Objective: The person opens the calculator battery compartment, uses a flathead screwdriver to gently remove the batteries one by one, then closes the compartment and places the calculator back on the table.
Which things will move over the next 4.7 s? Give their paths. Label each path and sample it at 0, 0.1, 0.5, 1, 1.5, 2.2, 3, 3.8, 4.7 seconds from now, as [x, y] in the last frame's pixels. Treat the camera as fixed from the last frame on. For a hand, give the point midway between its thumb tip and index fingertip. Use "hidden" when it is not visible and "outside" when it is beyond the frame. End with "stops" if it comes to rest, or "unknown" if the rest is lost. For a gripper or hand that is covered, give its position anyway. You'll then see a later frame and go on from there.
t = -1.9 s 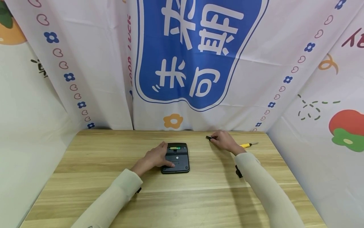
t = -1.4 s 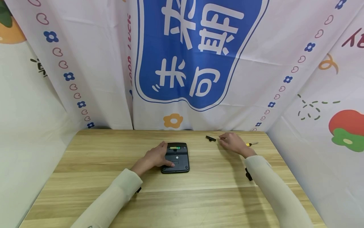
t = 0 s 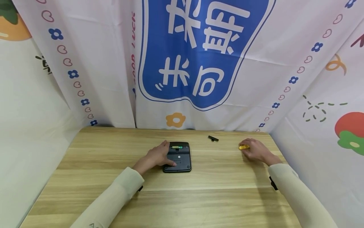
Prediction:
yellow-handled screwdriver: [246, 147] [246, 147] [245, 147] [243, 147] [242, 143] [241, 138] [246, 128] [246, 133] [236, 129]
right hand: [236, 148] [236, 147] [236, 147] [235, 146] [236, 143] [236, 138] [238, 128] [241, 120] [237, 119]

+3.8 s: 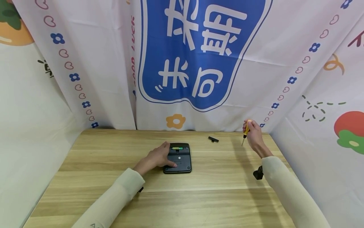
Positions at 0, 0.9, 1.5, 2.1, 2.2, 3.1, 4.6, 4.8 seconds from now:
yellow-handled screwdriver: [246, 133] [235, 130] [226, 129] [215, 129] [213, 130] [202, 131] [190, 136] [188, 137]
right hand: [241, 121] [236, 119] [229, 118] [219, 118] [217, 118] [205, 120] [189, 125] [186, 126]

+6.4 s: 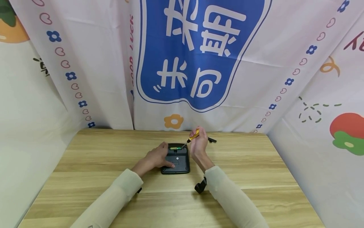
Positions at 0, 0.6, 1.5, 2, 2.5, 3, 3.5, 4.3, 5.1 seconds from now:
yellow-handled screwdriver: [192, 138] [195, 140] [191, 138] [187, 138] [193, 139] [195, 140] [201, 141] [214, 138] [226, 136]
right hand: [195, 128] [201, 132] [192, 128] [186, 128] [198, 129] [201, 131] [209, 134] [221, 130] [227, 124]

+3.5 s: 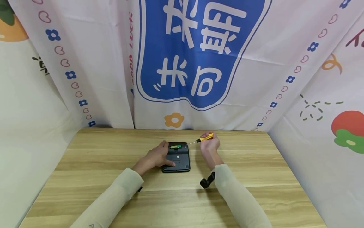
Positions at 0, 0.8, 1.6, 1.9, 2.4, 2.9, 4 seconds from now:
yellow-handled screwdriver: [202, 139] [214, 137] [227, 135] [230, 135] hidden hidden [233, 134]
right hand: [209, 132] [221, 129] [228, 123] [225, 123] [221, 129] [225, 129] [225, 134]

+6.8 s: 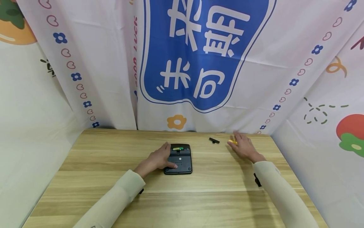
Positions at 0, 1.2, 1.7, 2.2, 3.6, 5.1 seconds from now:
right hand: [226, 136] [218, 136] [209, 138] [201, 139] [184, 143] [171, 149]

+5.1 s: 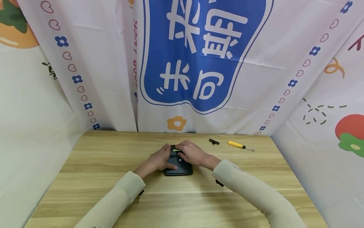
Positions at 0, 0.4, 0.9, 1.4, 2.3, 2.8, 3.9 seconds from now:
green and yellow battery: [177, 150] [176, 150] [175, 150] [175, 149] [174, 148] [176, 144] [181, 144]
right hand: [171, 150] [171, 150] [172, 151] [172, 152] [172, 151] [170, 145] [175, 141]

